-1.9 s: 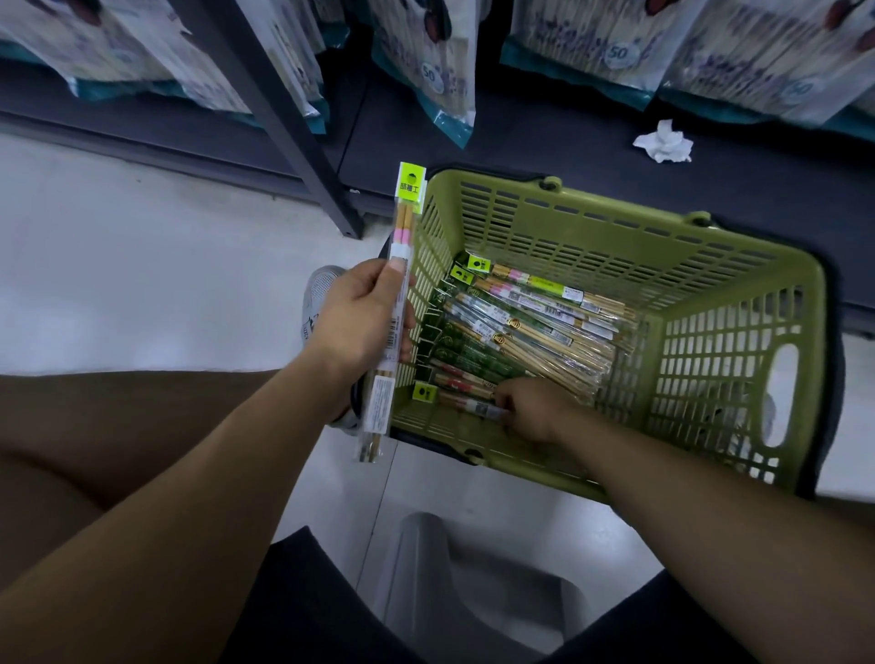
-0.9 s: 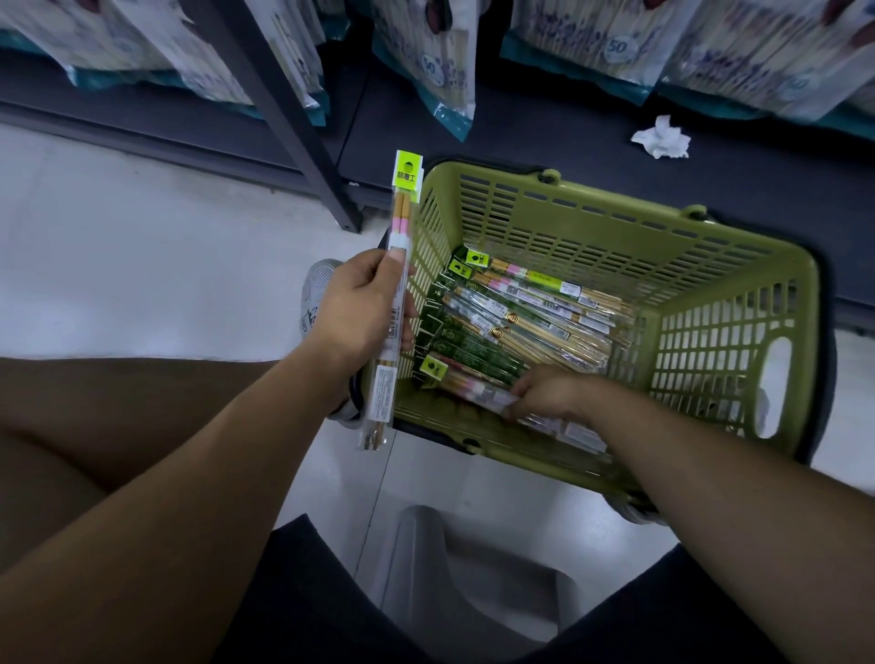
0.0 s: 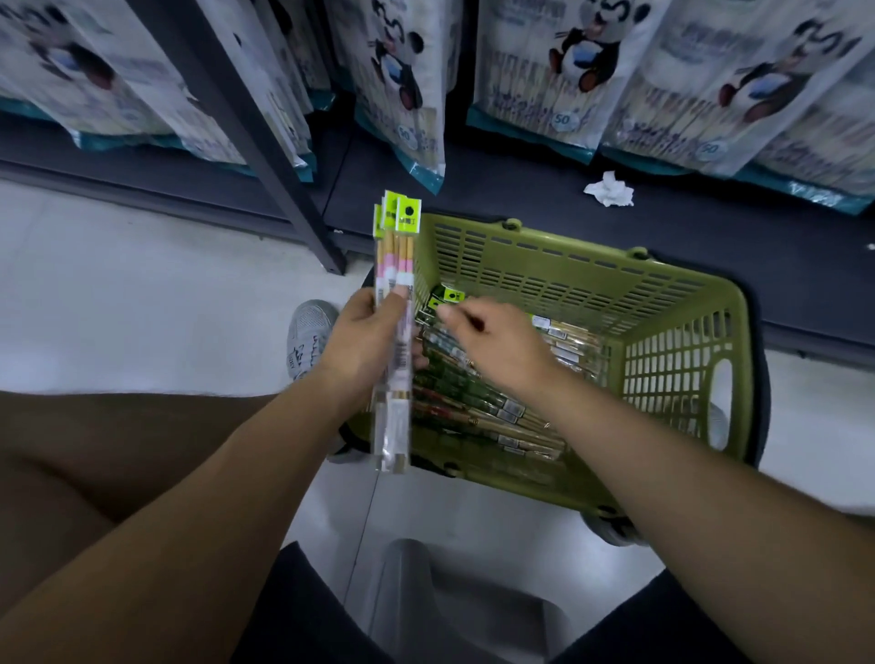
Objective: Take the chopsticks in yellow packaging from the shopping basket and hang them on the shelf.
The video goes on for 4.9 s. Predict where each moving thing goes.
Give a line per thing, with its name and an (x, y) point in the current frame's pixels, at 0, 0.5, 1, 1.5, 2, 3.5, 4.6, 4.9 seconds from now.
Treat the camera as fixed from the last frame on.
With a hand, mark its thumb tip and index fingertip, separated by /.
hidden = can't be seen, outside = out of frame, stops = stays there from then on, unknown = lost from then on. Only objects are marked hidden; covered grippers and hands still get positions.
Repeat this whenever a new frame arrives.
yellow-tagged chopstick pack: (536, 322) (513, 310) (505, 329) (513, 310) (515, 309) (478, 295) hidden hidden
yellow-tagged chopstick pack: (501, 325) (501, 325) (500, 322) (500, 318) (502, 318) (468, 296) hidden hidden
yellow-tagged chopstick pack: (402, 335) (384, 304) (388, 303) (388, 302) (390, 303) (454, 309) hidden hidden
yellow-tagged chopstick pack: (384, 335) (366, 306) (369, 303) (369, 302) (370, 303) (433, 297) hidden hidden
left hand: (402, 286)/(405, 303) (394, 260)/(389, 276) (397, 259)/(391, 275) (397, 260)/(391, 273) (402, 262)/(394, 273) (461, 237)/(477, 242) unknown
right hand: (442, 306)/(449, 338) (522, 329)/(519, 312) (508, 337)/(510, 333) (507, 328)/(506, 313) (517, 332)/(523, 310) (462, 267)/(472, 273) unknown

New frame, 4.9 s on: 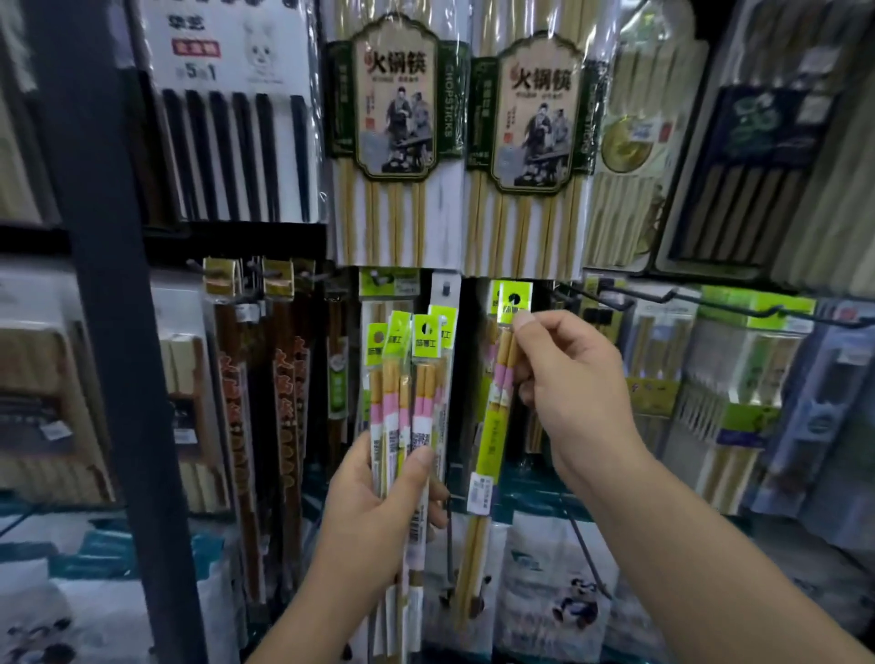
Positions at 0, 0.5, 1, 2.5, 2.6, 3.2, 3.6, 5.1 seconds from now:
yellow-tagged chopstick pack: (488, 452) (497, 431) (501, 412) (496, 418) hidden hidden hidden hidden
yellow-tagged chopstick pack: hidden hidden hidden (474, 487) (478, 479) (491, 432) (493, 408) (487, 422)
yellow-tagged chopstick pack: hidden hidden hidden (446, 487) (438, 479) (429, 480) (433, 476) (514, 421)
yellow-tagged chopstick pack: (418, 486) (422, 482) (430, 487) (419, 493) (412, 492) (405, 486) (408, 482) (425, 510)
yellow-tagged chopstick pack: (379, 486) (380, 482) (388, 487) (403, 498) (396, 497) (389, 491) (392, 490) (394, 497)
left hand: (424, 453)/(413, 422) (427, 450)/(428, 432) (436, 454)/(440, 438) (461, 474)/(450, 431) (453, 471)/(440, 432) (444, 474)/(426, 431) (450, 471)/(439, 435) (446, 463)/(449, 441)
right hand: (520, 313)/(504, 339) (520, 304)/(506, 330) (514, 305)/(502, 332) (486, 374)/(495, 382) (488, 370)/(503, 361) (515, 307)/(505, 339) (517, 318)/(517, 348) (517, 310)/(506, 336)

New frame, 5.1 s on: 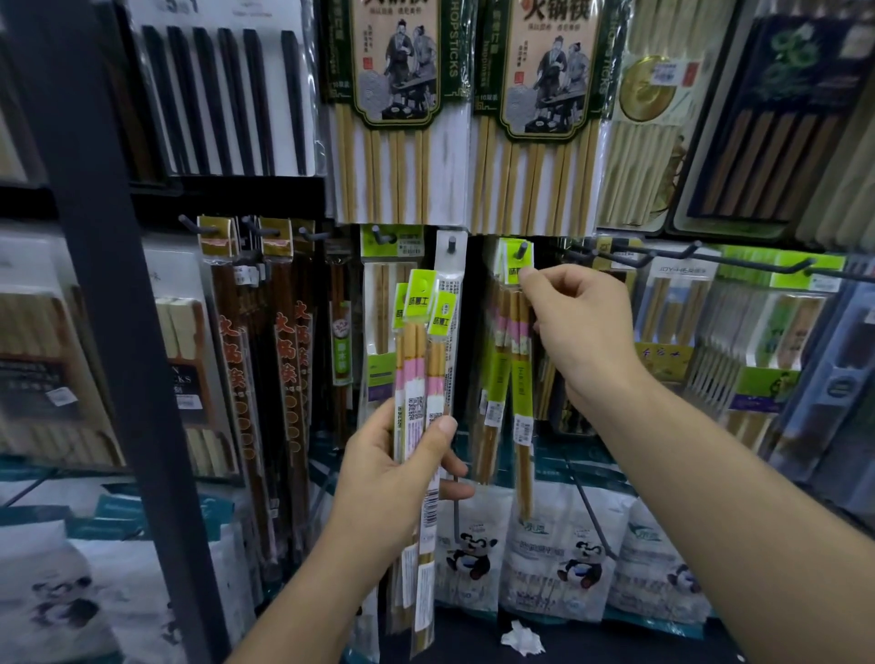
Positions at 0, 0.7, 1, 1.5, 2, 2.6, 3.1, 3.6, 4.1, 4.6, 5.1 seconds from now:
yellow-tagged chopstick pack: (522, 383) (503, 383) hidden hidden hidden hidden hidden hidden hidden hidden hidden
yellow-tagged chopstick pack: (431, 472) (455, 479) (462, 473) (500, 403) (511, 377) (503, 392) hidden hidden hidden hidden hidden
yellow-tagged chopstick pack: (412, 452) (427, 458) (430, 459) (417, 444) (427, 453) (472, 440) (516, 381) (497, 376) stops
yellow-tagged chopstick pack: hidden hidden hidden (427, 450) (416, 457) (449, 447) (446, 435) (448, 434) (469, 419) (512, 387) (513, 381)
yellow-tagged chopstick pack: (399, 459) hidden hidden hidden (407, 460) (434, 461) (426, 463) (424, 452) (435, 449) (419, 462) (430, 466)
left hand: (452, 424)/(455, 403) (472, 438)/(472, 423) (469, 435)/(471, 421) (452, 419)/(449, 419) (423, 423)/(448, 416) (455, 430)/(471, 408) (446, 427)/(465, 410) (452, 424)/(464, 422) (461, 419)/(482, 411) (435, 420)/(466, 429) (443, 429)/(472, 427)
right hand: (526, 268)/(515, 296) (467, 348)/(462, 359) (468, 368)/(470, 346) (531, 263)/(510, 291) (524, 272)/(526, 301) (484, 320)/(486, 329) (534, 261)/(517, 281) (526, 281)/(530, 297) (504, 290)/(492, 313) (532, 259)/(522, 295) (530, 260)/(524, 297)

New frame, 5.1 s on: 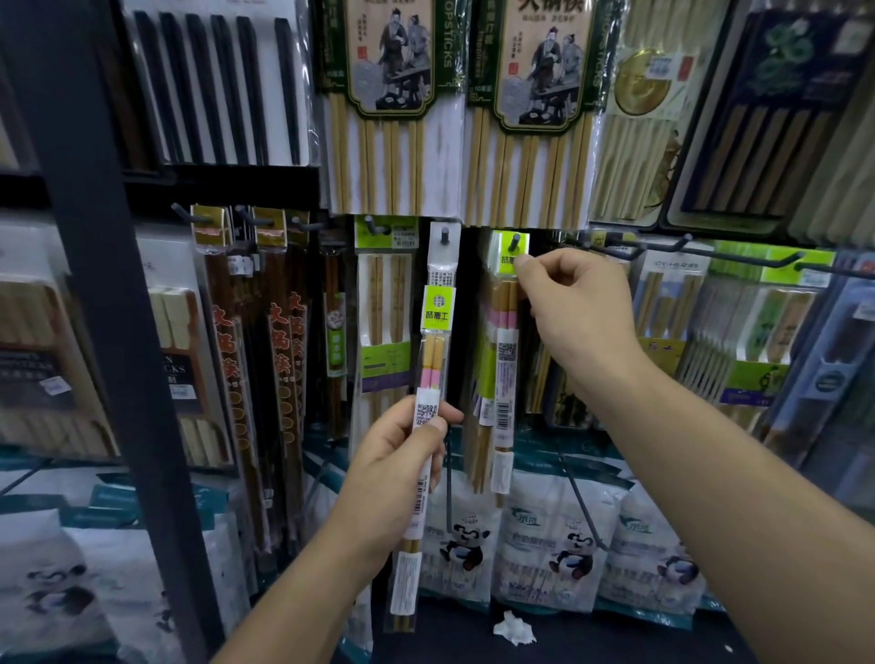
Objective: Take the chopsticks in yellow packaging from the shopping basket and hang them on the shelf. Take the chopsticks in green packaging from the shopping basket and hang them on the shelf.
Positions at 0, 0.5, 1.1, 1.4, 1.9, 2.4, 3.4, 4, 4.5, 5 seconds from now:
yellow-tagged chopstick pack: (505, 372) (489, 397) hidden hidden hidden hidden hidden hidden hidden hidden
yellow-tagged chopstick pack: (421, 455) (447, 408) (486, 385) (487, 392) (487, 370) (492, 360) (497, 361) (484, 371) hidden hidden
left hand: (435, 419)/(463, 417) (460, 394)/(476, 363) (491, 364)/(501, 336) (491, 374)/(500, 354) (495, 297)/(469, 272) (514, 279)/(490, 262) (492, 310)/(483, 298) outside outside outside
right hand: (522, 251)/(516, 288) (461, 331)/(473, 337) (525, 247)/(514, 281) (517, 258)/(515, 304) (513, 291)/(518, 300) (517, 289)/(498, 274) (523, 320)/(512, 297) outside outside outside

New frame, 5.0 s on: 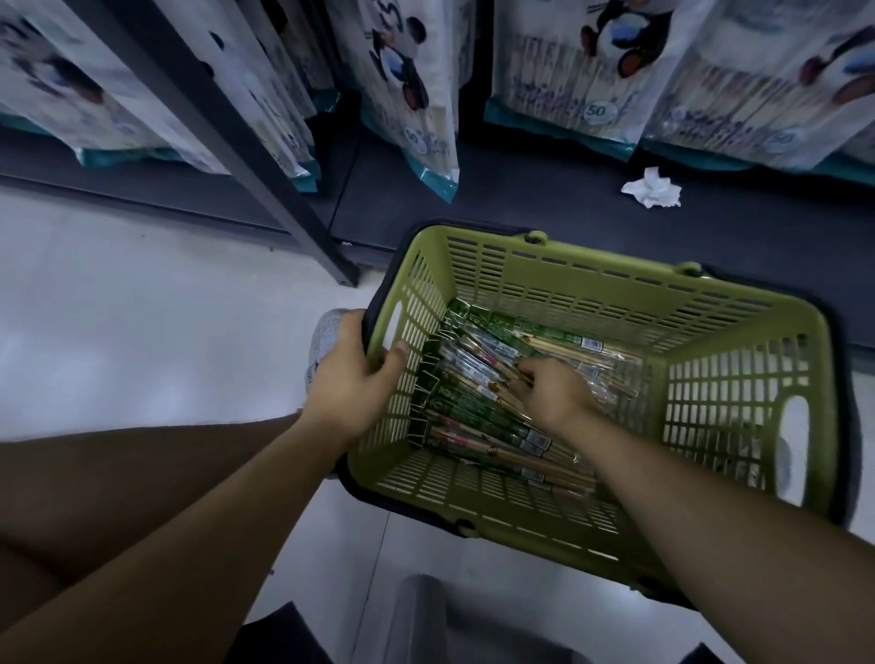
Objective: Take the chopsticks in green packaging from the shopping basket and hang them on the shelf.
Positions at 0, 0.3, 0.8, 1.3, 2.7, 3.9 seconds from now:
bunch of green chopstick packs: (526, 379) (493, 338) (370, 338) (384, 339) (382, 351) (417, 355)
left hand: (403, 342)/(387, 324) (425, 314)/(412, 291) (376, 296)/(388, 310) (397, 304)/(401, 320) (402, 312)/(395, 304) (438, 318)/(430, 303)
right hand: (513, 377)/(514, 384) (481, 340)/(481, 352) (510, 393)/(517, 388) (509, 389)/(514, 381) (492, 431)/(500, 407) (432, 342)/(432, 332)

